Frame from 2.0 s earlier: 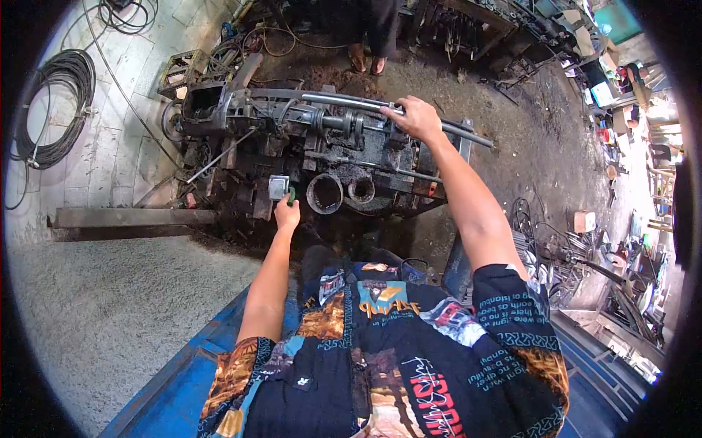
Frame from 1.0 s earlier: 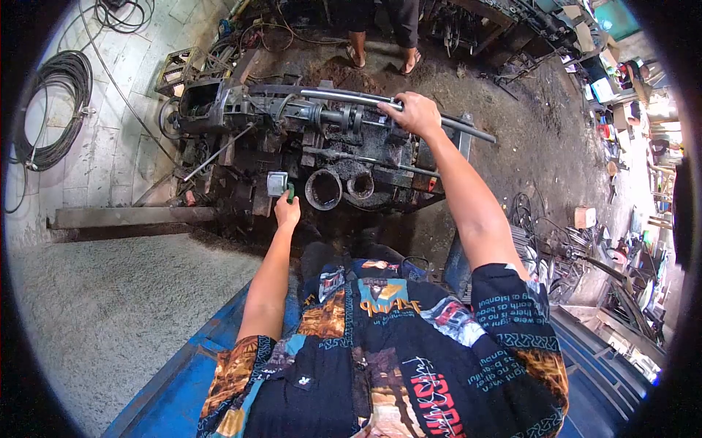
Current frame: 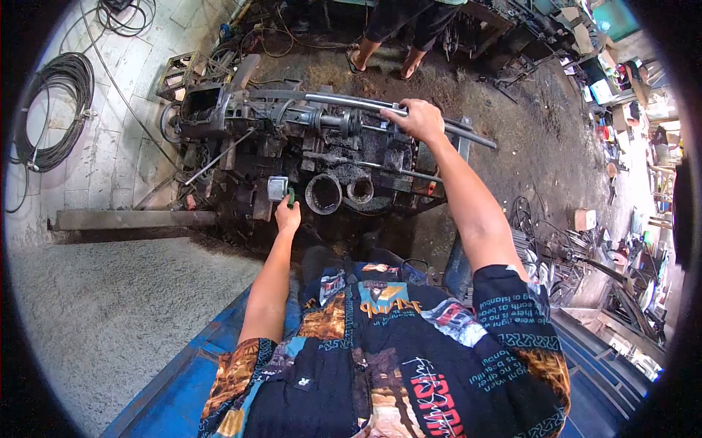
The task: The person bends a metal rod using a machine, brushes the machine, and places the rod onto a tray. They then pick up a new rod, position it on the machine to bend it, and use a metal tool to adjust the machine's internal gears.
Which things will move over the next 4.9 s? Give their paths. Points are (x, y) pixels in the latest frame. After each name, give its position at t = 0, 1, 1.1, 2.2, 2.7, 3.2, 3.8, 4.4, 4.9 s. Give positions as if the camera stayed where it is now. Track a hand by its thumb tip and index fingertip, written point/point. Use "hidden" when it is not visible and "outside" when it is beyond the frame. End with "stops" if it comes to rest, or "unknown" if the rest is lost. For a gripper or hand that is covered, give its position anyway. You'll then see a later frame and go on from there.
long steel handle bar: (403, 112) (405, 112) (406, 113) (409, 112) (410, 112) (414, 112) (412, 114) (417, 117) (426, 120)
left hand: (297, 201)/(289, 194) (296, 201)/(288, 195) (296, 201)/(289, 194) (297, 202)/(289, 195) (297, 201)/(289, 194) (298, 201)/(290, 194) (300, 217)/(300, 219) (290, 212)/(282, 211) (390, 123)/(388, 93)
right hand: (383, 113)/(405, 110) (384, 112)/(407, 110) (385, 112)/(408, 112) (390, 113)/(411, 112) (391, 113)/(413, 110) (402, 114)/(420, 110) (405, 118)/(421, 113) (419, 127)/(426, 121) (493, 136)/(504, 138)

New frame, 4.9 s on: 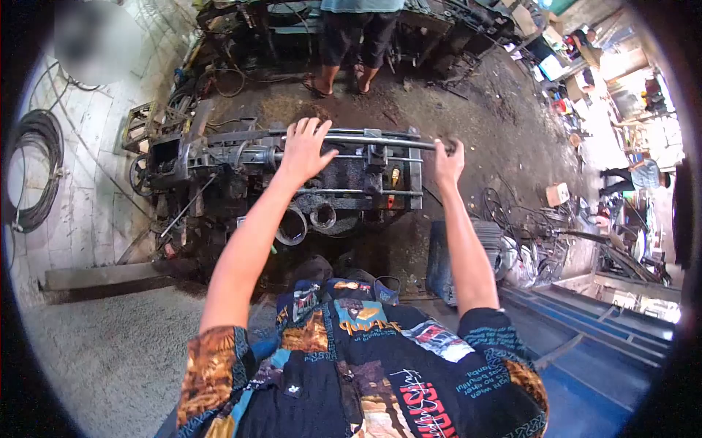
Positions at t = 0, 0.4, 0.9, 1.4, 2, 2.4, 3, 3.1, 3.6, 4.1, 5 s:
long steel handle bar: (371, 139) (377, 143) (372, 150) (359, 147) (363, 148) (353, 147) (367, 141) stops
thin metal rod: (356, 157) (356, 157) (356, 157) (356, 157) (356, 157) (356, 157) (369, 155) (370, 155) (378, 154) (378, 152) (390, 204)
left hand: (333, 151)/(327, 124) (327, 145)/(318, 141) (341, 136)/(326, 142) (350, 190)/(341, 198) (303, 242)/(297, 234) (304, 237)/(291, 231) (315, 237)/(301, 232) (319, 237)/(304, 232) (329, 241)/(312, 239) (328, 235)/(312, 234) (321, 141)/(307, 127)
right hand: (436, 141)/(448, 140) (449, 138)/(438, 142) (451, 133)/(453, 142) (393, 81)/(398, 88) (331, 176)/(347, 185) (374, 139)/(378, 135) (389, 147)/(380, 133) (402, 164)/(396, 152) (382, 159)/(378, 156) (380, 154)/(376, 151) (389, 206)/(390, 202)

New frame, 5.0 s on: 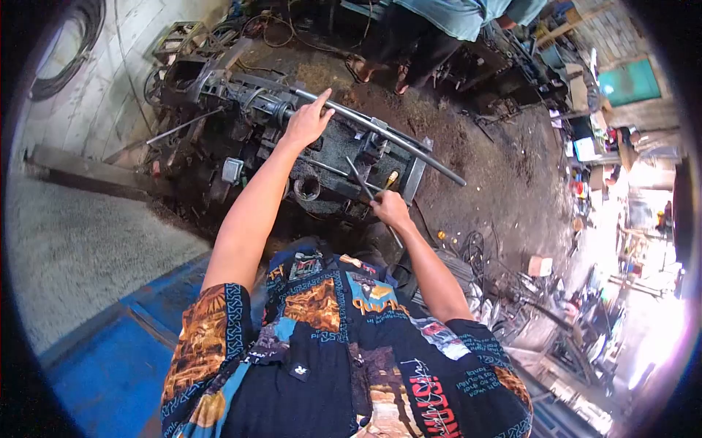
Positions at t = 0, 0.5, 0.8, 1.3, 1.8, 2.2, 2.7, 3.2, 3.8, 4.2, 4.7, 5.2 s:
thin metal rod: (375, 201) (342, 182) (344, 178) (341, 174) (316, 169) (324, 161) (372, 113) (370, 101) (365, 99) (363, 82) (339, 114) (344, 111)
left hand: (333, 112)/(326, 94) (276, 136)/(266, 116) (276, 142)/(267, 123) (240, 127)/(234, 111) (196, 134)/(191, 117) (215, 136)/(211, 118) (211, 107)/(227, 90) (234, 87)/(267, 71) (223, 86)/(258, 70) (206, 87)/(236, 73) (217, 80)/(252, 65) (214, 83)/(253, 67)
right hand: (373, 203)/(376, 200) (336, 175)/(343, 174) (339, 178)/(345, 172) (332, 179)/(335, 174) (313, 171)/(314, 165) (316, 163)/(316, 155) (369, 115)/(367, 112) (379, 107)/(379, 105) (371, 97)/(372, 107) (352, 90)/(366, 92) (335, 126)/(346, 114) (342, 124)/(348, 112)

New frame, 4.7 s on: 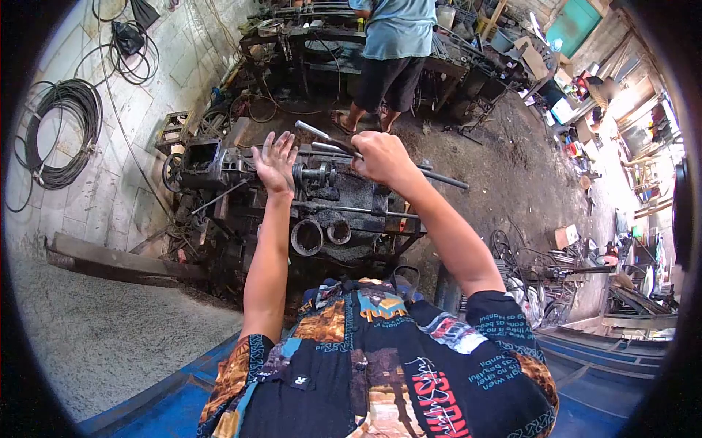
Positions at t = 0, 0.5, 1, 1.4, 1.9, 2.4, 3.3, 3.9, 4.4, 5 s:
thin metal rod: (356, 152) (360, 148) (381, 121) (389, 128) (494, 197) (514, 302) (480, 292) (481, 293) (482, 303) (482, 303)
left hand: (251, 148)/(274, 132) (250, 150)/(276, 133) (238, 156)/(263, 138) (259, 147)/(286, 134) (422, 148)/(429, 145) (525, 263)/(525, 259) (490, 283)/(488, 279) (490, 286)/(489, 282) (488, 293)/(487, 289) (478, 294)/(479, 291)
right hand: (358, 160)/(363, 149) (364, 156)/(365, 147) (379, 125)/(378, 122) (401, 123)/(399, 126) (498, 196)/(494, 199) (523, 300)/(518, 303) (485, 291)/(483, 293) (487, 291)/(484, 294) (479, 319)/(479, 321) (472, 317)/(473, 320)

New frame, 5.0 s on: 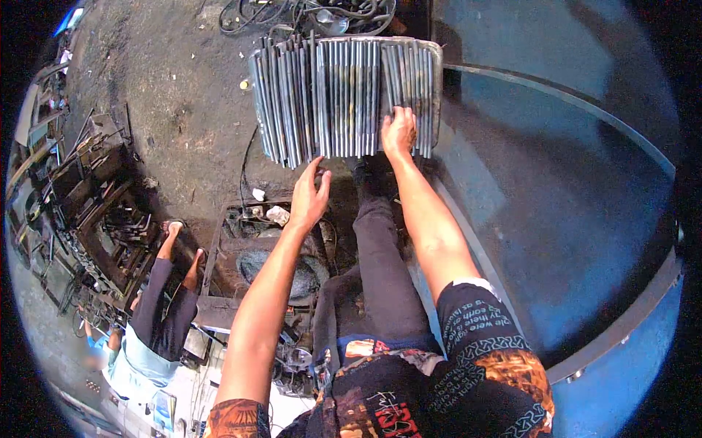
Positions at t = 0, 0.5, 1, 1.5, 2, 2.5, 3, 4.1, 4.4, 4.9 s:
long steel handle bar: (232, 384) (232, 384) (232, 384) (232, 384) (232, 384) (232, 384) (232, 384) (234, 382) (238, 366) (236, 363)
thin metal rod: (396, 99) (395, 99) (393, 106) (241, 179) (141, 428) outside outside (250, 404) (240, 375) (228, 363)
left hand: (328, 172)/(320, 157) (317, 176)/(307, 163) (326, 166)/(319, 154) (184, 181)/(204, 158) (145, 420)/(139, 413) outside outside (246, 419)/(241, 417) (245, 399)/(236, 399) (244, 397)/(236, 396)
right hand: (388, 117)/(395, 111) (387, 112)/(395, 109) (389, 109)/(398, 107) (309, 193)/(307, 180) (141, 429)/(123, 416) outside outside (245, 398)/(244, 389) (235, 365)/(234, 357) (224, 352)/(223, 344)

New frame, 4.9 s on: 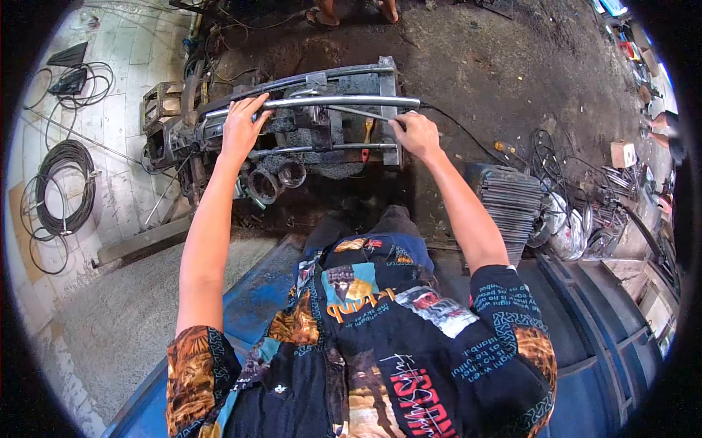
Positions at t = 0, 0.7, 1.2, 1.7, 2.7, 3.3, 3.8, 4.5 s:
thin metal rod: (365, 114) (343, 109) (328, 106) (322, 108) (288, 114) stops
left hand: (269, 112)/(266, 94) (264, 113)/(261, 94) (234, 121)/(230, 106) (233, 122)/(230, 107) (219, 126)/(215, 106) (179, 149)/(173, 136) (184, 163)/(179, 152) (242, 170)/(238, 158)
right hand: (392, 122)/(397, 121) (346, 111)/(350, 102) (332, 111)/(337, 99) (332, 111)/(334, 97) (291, 140)/(294, 130) (246, 145)/(253, 137) (301, 122)/(348, 125) (341, 60)/(350, 58)

